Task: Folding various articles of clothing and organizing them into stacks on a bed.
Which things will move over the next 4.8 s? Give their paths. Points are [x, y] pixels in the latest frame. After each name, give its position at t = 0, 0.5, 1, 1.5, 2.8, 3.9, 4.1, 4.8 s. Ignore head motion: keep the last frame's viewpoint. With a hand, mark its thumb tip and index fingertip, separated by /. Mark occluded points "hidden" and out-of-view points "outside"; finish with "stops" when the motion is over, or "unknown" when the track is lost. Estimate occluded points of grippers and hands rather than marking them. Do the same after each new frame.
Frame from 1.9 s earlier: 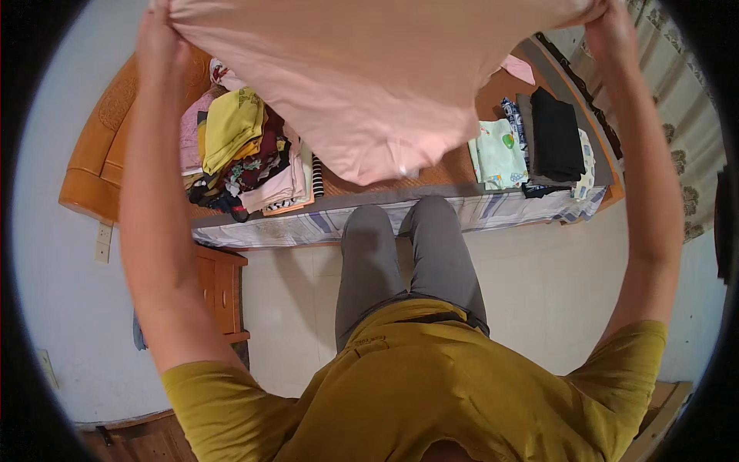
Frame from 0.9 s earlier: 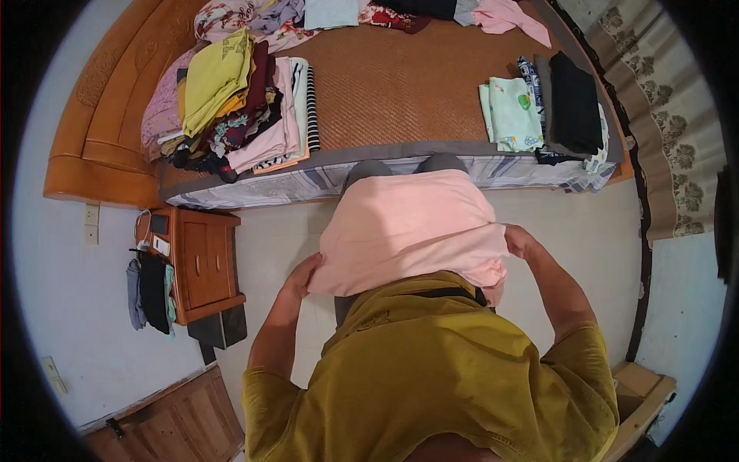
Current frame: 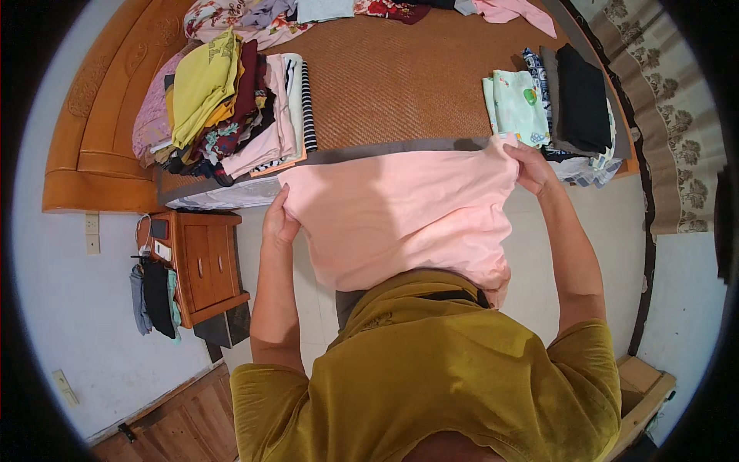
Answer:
light pink T-shirt: [404, 214] [423, 227] [465, 168] [542, 39] [359, 58] [366, 221] [374, 213] [389, 244]
left hand: [285, 183]/[299, 177] [416, 175]/[419, 165] [415, 199]/[408, 182] [347, 178]/[296, 95] unknown
right hand: [509, 142]/[498, 138] [431, 169]/[421, 172] [528, 55]/[505, 47] unknown

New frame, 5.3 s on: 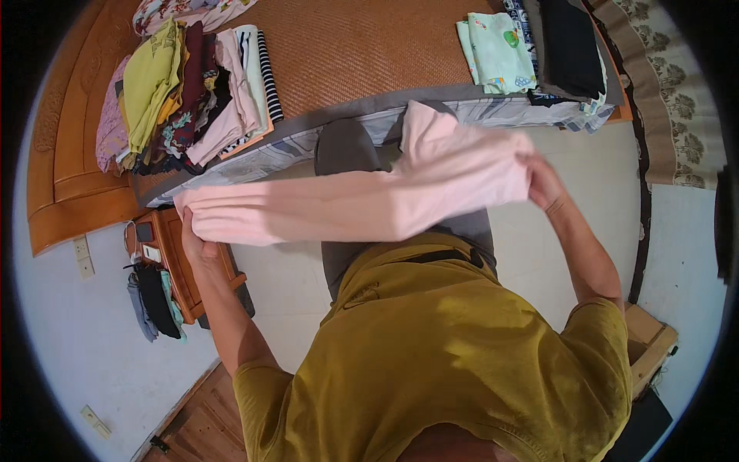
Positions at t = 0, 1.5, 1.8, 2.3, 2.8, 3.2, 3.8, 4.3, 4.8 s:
light pink T-shirt: [369, 202] [376, 223] [375, 225] [367, 190] [373, 194] [375, 226] [377, 223] stops
left hand: [187, 208]/[196, 197] [223, 226]/[234, 219] [224, 232]/[234, 225] [219, 233]/[230, 224] [223, 228]/[233, 219] [229, 226]/[242, 219] [235, 231]/[248, 224] stops
right hand: [522, 157]/[506, 150] [464, 224]/[459, 215] [480, 163]/[480, 167] [480, 89]/[466, 87] [483, 187]/[480, 178] [520, 236]/[519, 225] [461, 150]/[451, 139] [445, 142]/[443, 134] [441, 145]/[437, 130]

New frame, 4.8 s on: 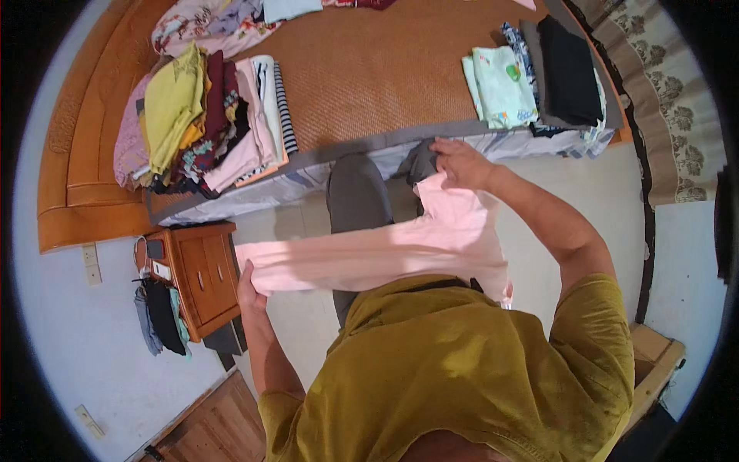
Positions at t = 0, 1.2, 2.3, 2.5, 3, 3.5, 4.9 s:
light pink T-shirt: [387, 251] [393, 186] [385, 205] [387, 205] [380, 206] [367, 209] [384, 206]
left hand: [248, 261]/[259, 255] [277, 250]/[277, 240] [244, 259]/[249, 254] [247, 260]/[251, 253] [217, 249]/[223, 238] [256, 257]/[259, 247] [372, 265]/[368, 241]
right hand: [447, 180]/[444, 165] [514, 233]/[505, 227] [495, 146]/[494, 141] [502, 188]/[497, 201] [519, 170]/[517, 154] [448, 225]/[441, 213] [369, 129]/[369, 126]

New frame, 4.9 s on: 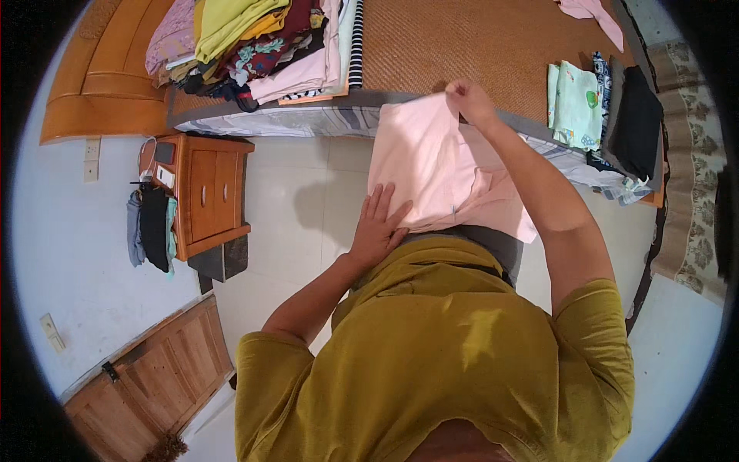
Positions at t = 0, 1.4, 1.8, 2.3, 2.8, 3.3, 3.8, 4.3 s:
light pink T-shirt: [436, 173] [449, 172] [460, 170] [457, 172] [451, 173] [477, 172] [500, 156] [490, 165]
left hand: [405, 229]/[410, 203] [360, 173]/[366, 160] [369, 154]/[369, 137] [366, 180]/[366, 165] [380, 187]/[382, 170] [449, 181]/[451, 147] [506, 240]/[522, 224] [503, 251]/[518, 242]
right hand: [445, 92]/[444, 89] [548, 208]/[537, 209] [544, 188]/[527, 184] [549, 198]/[539, 190] [498, 181]/[504, 158] [476, 239]/[468, 221] [490, 196]/[483, 183] [497, 157]/[518, 137]

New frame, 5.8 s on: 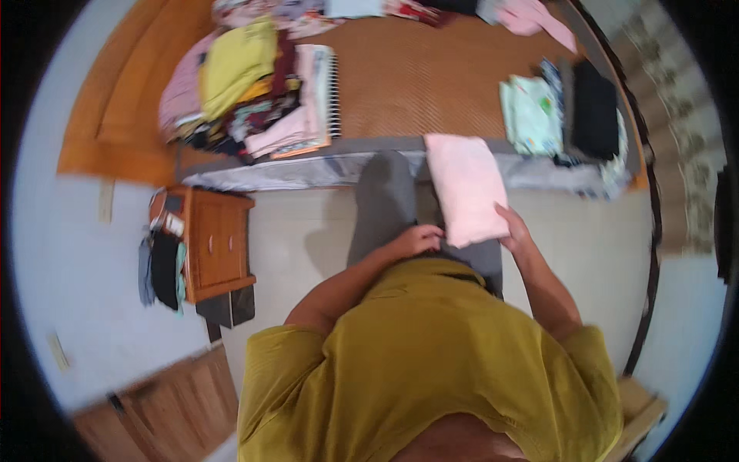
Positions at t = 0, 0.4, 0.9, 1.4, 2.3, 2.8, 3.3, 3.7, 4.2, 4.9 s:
light pink T-shirt: [468, 188] [459, 184] [439, 186] [253, 9] [229, 66] [227, 71] stops
left hand: [437, 240]/[442, 237] [431, 210]/[450, 219] [427, 195]/[438, 192] outside [220, 82]/[228, 75] [221, 97]/[231, 92] [273, 143]/[282, 137] [298, 161]/[306, 156] [301, 172]/[306, 167] [261, 157]/[255, 147]
right hand: [497, 204]/[487, 200] [482, 205]/[475, 199] [455, 217]/[449, 208] [451, 230]/[443, 231] [453, 225]/[443, 225] [455, 225]/[444, 224] [450, 226]/[439, 225] [449, 225]/[438, 225] [456, 222]/[445, 222] [454, 220]/[443, 220]

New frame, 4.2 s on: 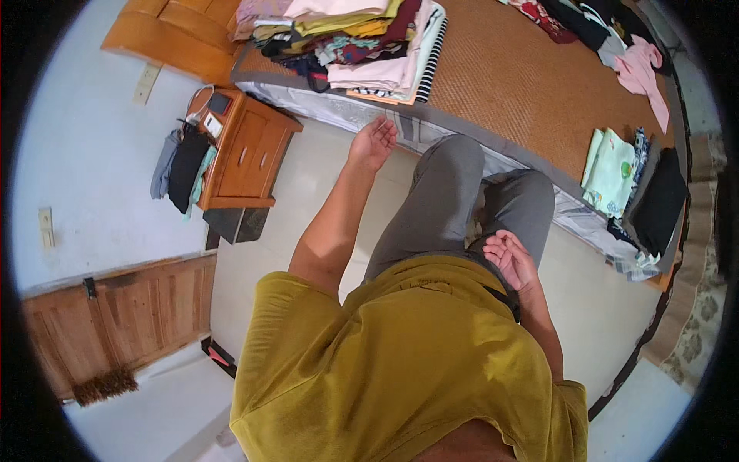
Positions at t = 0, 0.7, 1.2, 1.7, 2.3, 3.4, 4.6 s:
light pink T-shirt: [335, 6] [335, 6] [335, 6] [335, 6] [335, 6] outside outside
stack of folded yellow and maroon clothes: [364, 31] [364, 31] [364, 31] [364, 31] [364, 31] [392, 23] [390, 10]
left hand: [376, 119]/[382, 116] [348, 89]/[344, 76] [368, 29]/outside [340, 46]/[323, 24] [313, 58]/[322, 55] outside/[345, 0] outside
right hand: [509, 239]/[499, 233] [508, 235]/[498, 230] [510, 236]/[499, 231] [502, 233]/[490, 229] [488, 106]/[485, 90] outside outside

